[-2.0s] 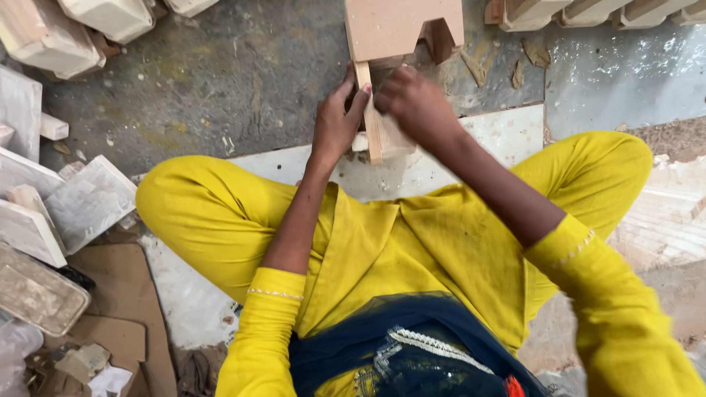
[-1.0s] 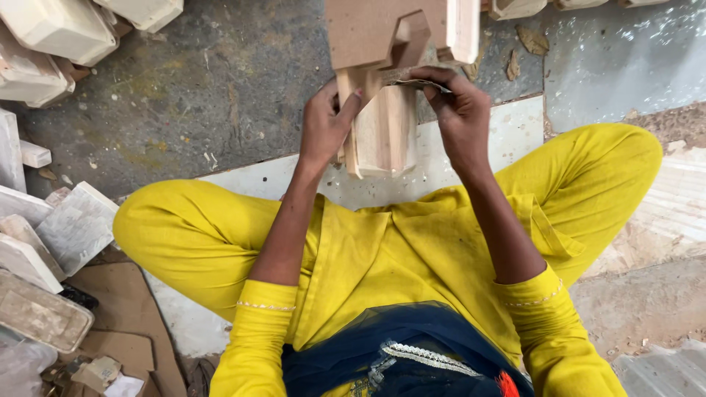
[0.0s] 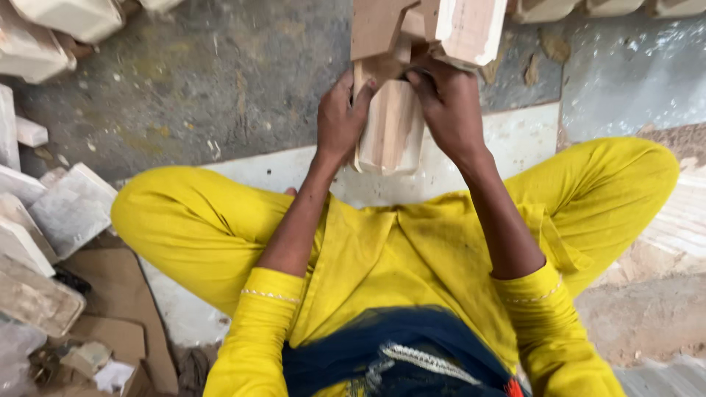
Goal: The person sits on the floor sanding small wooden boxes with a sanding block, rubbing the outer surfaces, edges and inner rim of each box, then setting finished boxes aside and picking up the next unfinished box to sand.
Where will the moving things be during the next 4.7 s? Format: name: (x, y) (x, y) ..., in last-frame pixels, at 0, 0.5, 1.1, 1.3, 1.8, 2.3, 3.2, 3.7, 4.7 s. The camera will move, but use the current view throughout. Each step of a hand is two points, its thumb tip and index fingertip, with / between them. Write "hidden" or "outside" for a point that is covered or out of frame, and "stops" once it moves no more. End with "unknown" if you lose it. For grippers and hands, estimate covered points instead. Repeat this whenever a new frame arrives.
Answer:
small wooden box with notched sides: (410, 61) (422, 65) (459, 109) (458, 97) (380, 87) (385, 78) (391, 57) (413, 52) (405, 3)
dark folded sanding pad: (413, 71) (424, 85) (442, 154) (442, 130) (421, 121) (417, 122) (420, 109) (476, 22) (441, 71)
left hand: (367, 84)/(367, 74) (376, 90)/(372, 82) (402, 118)/(395, 96) (393, 106)/(387, 94) (361, 99)/(380, 94) (358, 94)/(370, 90) (382, 92)/(401, 83) (372, 98)/(414, 78) (420, 92)/(411, 54)
right hand: (411, 72)/(411, 66) (432, 92)/(428, 85) (455, 155)/(447, 149) (468, 138)/(464, 140) (429, 117)/(424, 105) (423, 126)/(422, 105) (426, 121)/(416, 95) (484, 43)/(474, 16) (460, 102)/(441, 69)

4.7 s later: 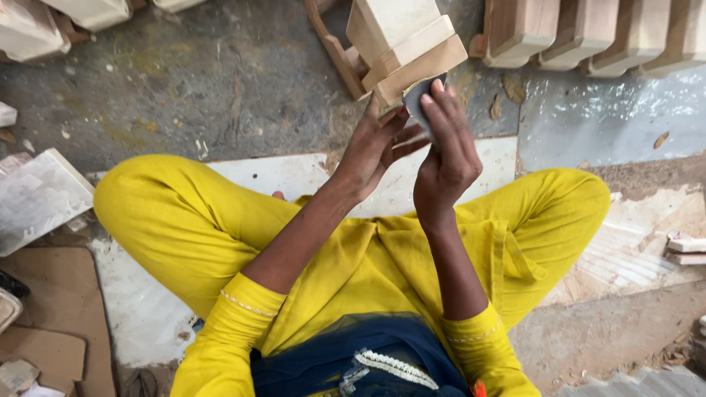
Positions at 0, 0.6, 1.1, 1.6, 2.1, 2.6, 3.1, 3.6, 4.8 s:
small wooden box with notched sides: (392, 44) (393, 57) (391, 59) (364, 40) (359, 37) (346, 28) (354, 60) (354, 65) (332, 51)
dark folded sanding pad: (421, 101) (450, 68) (429, 72) (431, 61) (366, 103) (369, 70) (376, 96) (344, 120) (376, 66)
left hand: (401, 119)/(393, 88) (410, 16)/(413, 4) (420, 14)/(409, 4) (378, 46)/outside (367, 43)/(353, 1) (361, 28)/outside (345, 79)/(333, 37) (326, 77)/(308, 33) (295, 78)/(269, 42)
right hand: (436, 130)/(422, 99) (417, 89)/(410, 77) (399, 102)/(397, 92) (419, 89)/(431, 68) (358, 95)/(372, 79) (363, 85)/(375, 59) (351, 106)/(367, 74) (330, 116)/(328, 96) (372, 104)/(381, 52)

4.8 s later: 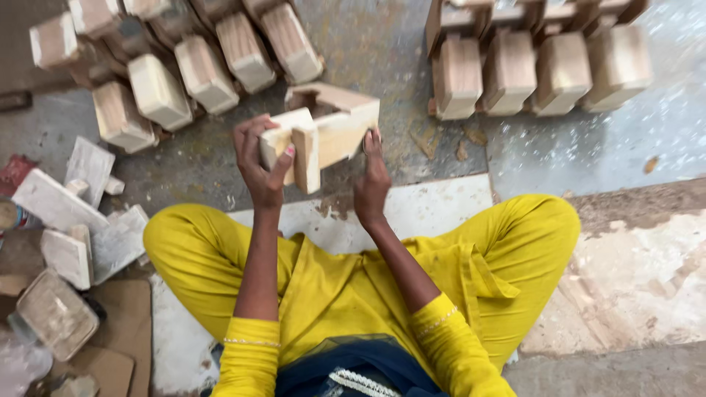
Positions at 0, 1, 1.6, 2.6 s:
small wooden box with notched sides: (320, 130) (398, 112) (411, 122) (412, 118)
dark folded sanding pad: (371, 139) (386, 170) (420, 173) (425, 170)
left hand: (293, 150)/(277, 130) (401, 177)/(358, 112) (417, 184)/(371, 125) (415, 180)/(372, 123)
right hand: (373, 168)/(371, 128) (395, 169)/(382, 152) (408, 187)/(402, 183) (429, 184)/(417, 173)

